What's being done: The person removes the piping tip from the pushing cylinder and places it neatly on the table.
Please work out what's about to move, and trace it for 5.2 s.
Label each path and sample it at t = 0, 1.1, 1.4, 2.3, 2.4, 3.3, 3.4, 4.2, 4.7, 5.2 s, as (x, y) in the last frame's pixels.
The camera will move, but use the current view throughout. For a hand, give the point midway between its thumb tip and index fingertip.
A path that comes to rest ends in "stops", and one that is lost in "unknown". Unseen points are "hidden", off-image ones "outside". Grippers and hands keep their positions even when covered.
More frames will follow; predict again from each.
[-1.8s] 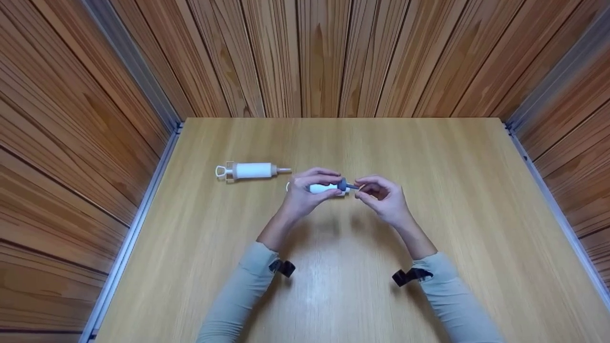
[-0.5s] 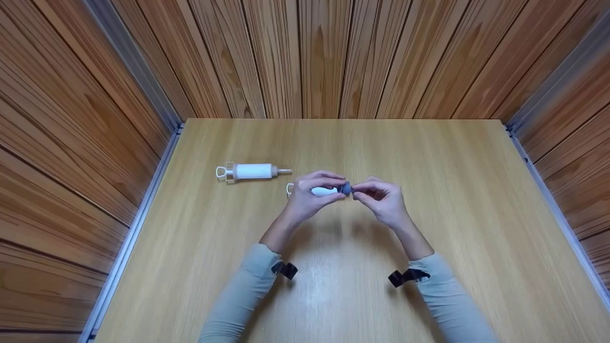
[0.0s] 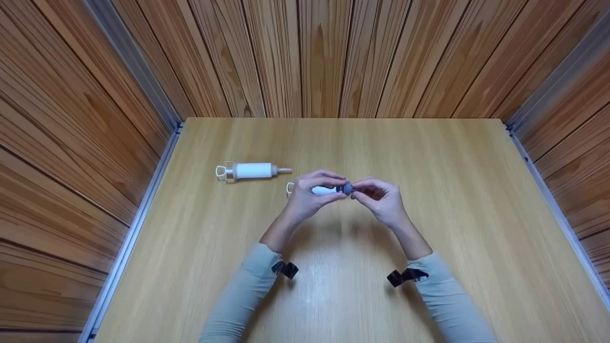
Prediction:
gray piping tip: (347, 189) (344, 189) (344, 189) (346, 187) (348, 187) (362, 180) (365, 180) (387, 178) (393, 172) (394, 173)
gray coupler ring: (348, 189) (351, 188) (351, 188) (354, 185) (357, 185) (386, 181) (390, 183) (417, 182) (424, 178) (426, 180)
left hand: (350, 189) (353, 188) (352, 189) (349, 189) (348, 189) (361, 183) (364, 182) (386, 179) (393, 173) (396, 174)
right hand: (358, 192) (357, 189) (358, 190) (362, 187) (364, 187) (394, 185) (398, 186) (424, 186) (432, 182) (433, 182)

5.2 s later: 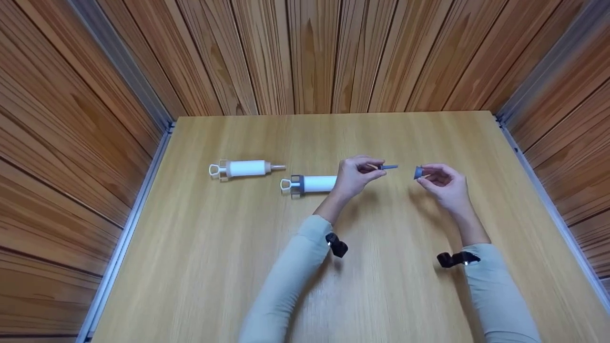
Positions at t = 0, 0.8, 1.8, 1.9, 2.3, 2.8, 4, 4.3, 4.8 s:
gray piping tip: (387, 167) (387, 177) (386, 185) stops
gray coupler ring: (418, 172) (416, 178) (418, 184) stops
left hand: (389, 167) (389, 179) (388, 186) (387, 186) (387, 185) (386, 185) (364, 155) (343, 148) (302, 147)

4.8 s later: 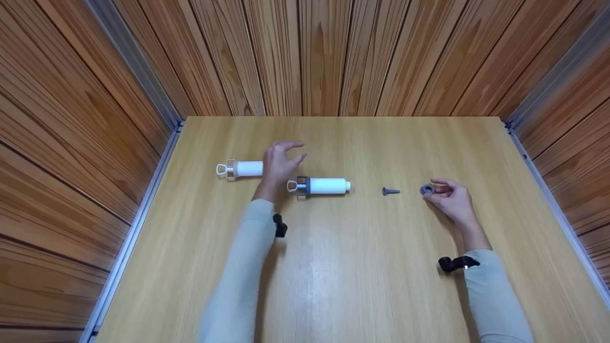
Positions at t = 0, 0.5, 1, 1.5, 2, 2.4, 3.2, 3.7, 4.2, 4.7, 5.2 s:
white piping syringe with pink fittings: (253, 169) (253, 169) (253, 169) (253, 169) (254, 169) (254, 171) (252, 169) (250, 166) (249, 167) (256, 166) (270, 162)
left hand: (309, 149) (275, 153) (257, 158) (253, 164) (251, 169) (252, 170) (250, 170) (246, 168) (245, 170) (251, 168) (266, 166)
right hand: (433, 189) (432, 189) (435, 185) (436, 168) (422, 159) (413, 157) (409, 159) (404, 161) (395, 171) (392, 174) (388, 175)

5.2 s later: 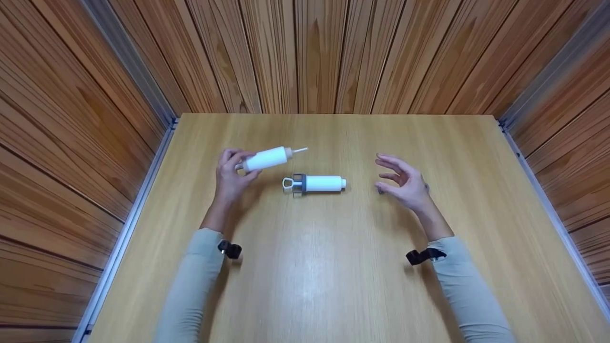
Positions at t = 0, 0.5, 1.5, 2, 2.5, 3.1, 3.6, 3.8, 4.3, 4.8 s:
white piping syringe with pink fittings: (266, 159) (282, 162) (313, 180) (326, 186) stops
left hand: (262, 164) (276, 166) (306, 182) (319, 188) (322, 189) (334, 192) stops
right hand: (384, 172) (378, 173) (365, 183) (362, 189) (361, 192) stops

